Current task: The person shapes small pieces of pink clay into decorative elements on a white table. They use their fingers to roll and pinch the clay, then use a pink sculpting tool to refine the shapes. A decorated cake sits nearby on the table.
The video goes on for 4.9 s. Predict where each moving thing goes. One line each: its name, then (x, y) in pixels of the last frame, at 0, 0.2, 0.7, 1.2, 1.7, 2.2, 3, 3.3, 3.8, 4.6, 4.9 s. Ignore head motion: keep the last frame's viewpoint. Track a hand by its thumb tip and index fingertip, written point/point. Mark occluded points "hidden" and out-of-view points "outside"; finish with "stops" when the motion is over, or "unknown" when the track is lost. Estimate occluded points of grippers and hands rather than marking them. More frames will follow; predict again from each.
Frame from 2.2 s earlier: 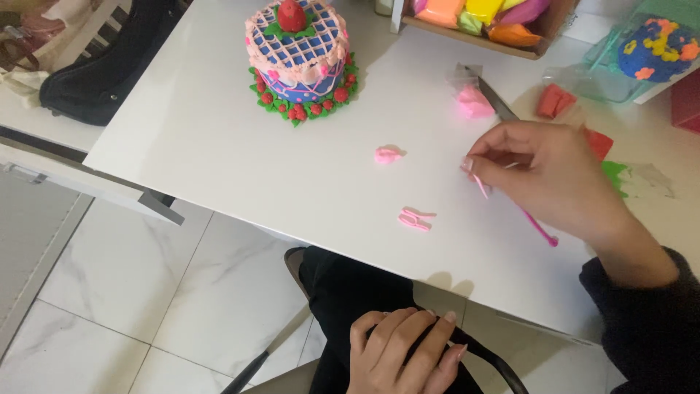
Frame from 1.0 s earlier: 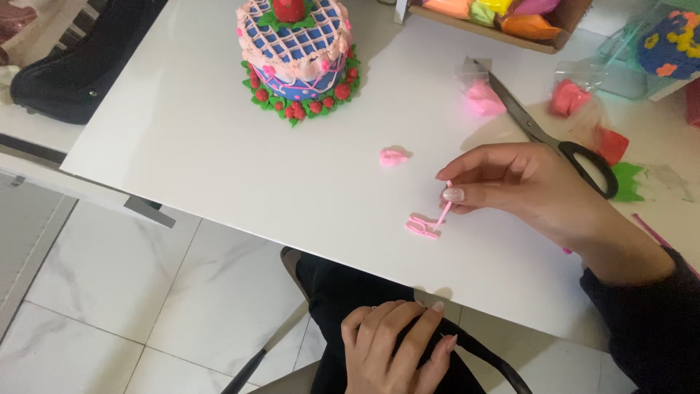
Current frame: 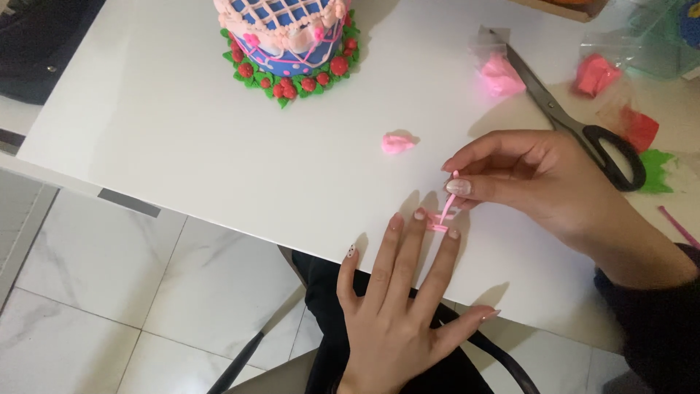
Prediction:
thin pink clay strip: (448, 202) (448, 204) (466, 200) (526, 155) (478, 169) (493, 162) (490, 191) (485, 182) (478, 169) (476, 162) (476, 162)
left hand: (497, 304)/(452, 230) (497, 307)/(449, 230) (497, 315)/(449, 238) (487, 307)/(448, 260) (492, 375)/(463, 343) (504, 380)/(479, 348) (505, 382)/(476, 348) (502, 376)/(476, 344) (500, 368)/(475, 340) (452, 313)/(393, 299) (458, 286)/(389, 265)
right hand: (457, 189)/(446, 169) (456, 188)/(447, 169) (473, 184)/(458, 158) (520, 155)/(520, 134) (488, 228)/(496, 187) (473, 233)/(468, 175) (515, 225)/(555, 227) (485, 258)/(510, 247) (498, 221)/(514, 207) (490, 164)/(500, 152) (492, 161)/(491, 163)

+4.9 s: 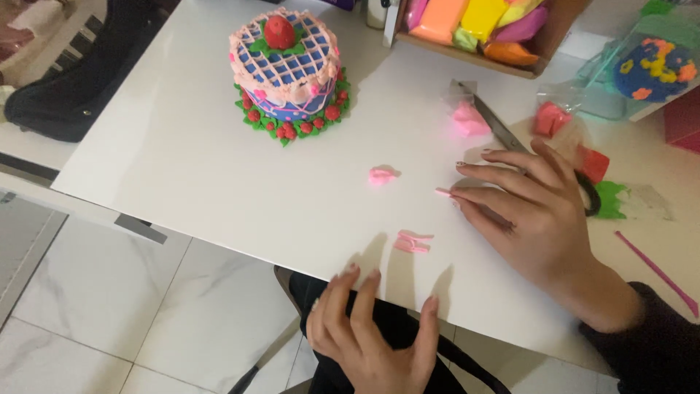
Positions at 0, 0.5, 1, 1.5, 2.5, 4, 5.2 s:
thin pink clay strip: (445, 193) (471, 207) (451, 225) (444, 227) (420, 228) (417, 231) (429, 239)
left hand: (430, 298)/(372, 280) (436, 240)/(396, 233) (430, 275)/(399, 247) (429, 296)/(405, 267) (434, 308)/(409, 265) (445, 309)/(413, 252) (454, 301)/(404, 239)
right hand: (458, 192)/(457, 193) (473, 205)/(466, 201) (465, 235)/(452, 217) (448, 234)/(438, 215) (427, 222)/(413, 222) (423, 225)/(414, 226) (429, 244)/(414, 233)

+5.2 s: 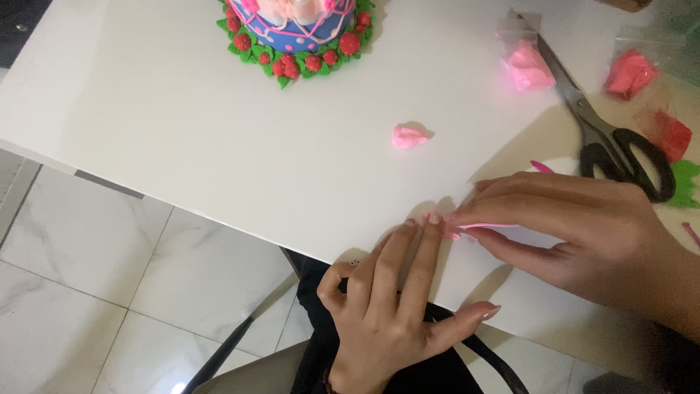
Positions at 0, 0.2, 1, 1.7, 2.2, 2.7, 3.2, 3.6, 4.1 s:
thin pink clay strip: (472, 227) (469, 223) (456, 226) (456, 230) (467, 228) hidden hidden hidden hidden
left hand: (499, 309)/(436, 223) (498, 309)/(435, 223) (494, 301)/(436, 218) (495, 302)/(436, 218) (494, 303)/(437, 220) (500, 298)/(454, 223) (501, 299)/(452, 222) (504, 299)/(458, 221) (508, 299)/(460, 219)
right hand: (469, 232)/(454, 218) (461, 234)/(450, 212) (468, 231)/(456, 222) (467, 234)/(452, 221) (476, 234)/(459, 220) (472, 230)/(466, 213) (472, 226)/(464, 210) (484, 230)/(476, 213) (482, 226)/(477, 212)

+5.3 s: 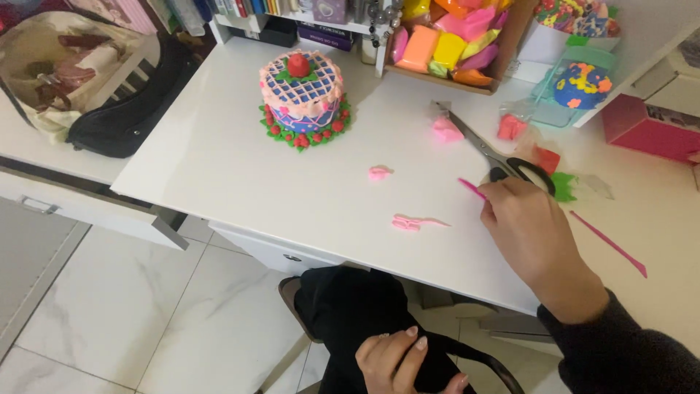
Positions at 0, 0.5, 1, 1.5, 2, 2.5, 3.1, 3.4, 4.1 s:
thin pink clay strip: (434, 221) (434, 221) (434, 221) (434, 221) (434, 221) (434, 221) (434, 221) (428, 218) (450, 198)
pink serrated sculpting knife: (477, 192) (457, 232) (433, 223) (432, 227) (432, 229) (429, 223) (462, 200) (473, 211) (473, 211)
left hand: (455, 366)/(409, 330) (418, 286)/(374, 258) (417, 313)/(383, 293) (418, 308)/(386, 287) (418, 308)/(387, 285) (418, 309)/(387, 286) (416, 303)/(387, 283) (416, 302)/(389, 281) (420, 303)/(394, 280)
right hand: (494, 205)/(490, 200) (457, 226)/(464, 240) (439, 238)/(447, 247) (440, 245)/(445, 251) (441, 247)/(448, 253) (430, 239)/(440, 247) (473, 205)/(477, 209) (428, 228)/(437, 213) (464, 199)/(455, 188)

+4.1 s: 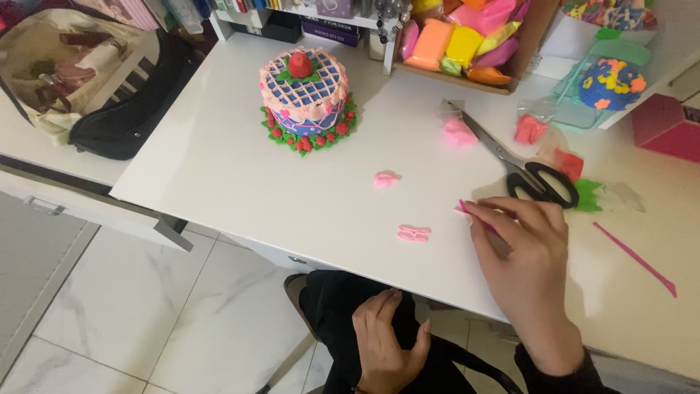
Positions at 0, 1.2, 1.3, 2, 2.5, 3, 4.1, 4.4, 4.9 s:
looped pink clay decoration: (413, 234) (433, 279) (438, 280) (435, 248) (425, 238) stops
pink serrated sculpting knife: (485, 222) (485, 222) (485, 222) (485, 222) (485, 222) (485, 222) (497, 202) (478, 201) (507, 265)
left hand: (426, 321)/(398, 295) (429, 294)/(404, 251) (435, 293)/(413, 255) (443, 250)/(432, 250) (411, 251)/(408, 234) (400, 246)/(405, 223) (368, 208)/(386, 186) (382, 236)/(387, 216) (416, 283)/(404, 261)
right hand: (476, 213)/(466, 202) (442, 299)/(439, 290) (444, 302)/(443, 289) (499, 283)/(487, 270) (496, 257)/(489, 248) (490, 240)/(482, 227) (528, 224)/(515, 210) (510, 211)/(491, 192) (543, 265)/(518, 255)

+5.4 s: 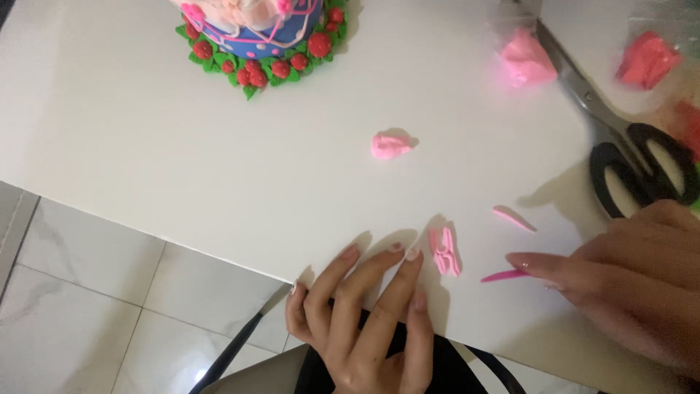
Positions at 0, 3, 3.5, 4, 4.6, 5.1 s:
pink serrated sculpting knife: (510, 275) (476, 284) hidden hidden (477, 333) (456, 324)
left hand: (411, 291)/(420, 261) (386, 305)/(394, 289) (385, 305)/(392, 290) (412, 317)/(399, 301) (384, 351)/(371, 343) (383, 357)/(365, 345)
right hand: (567, 277)/(511, 259) (560, 326)/(491, 273) unknown

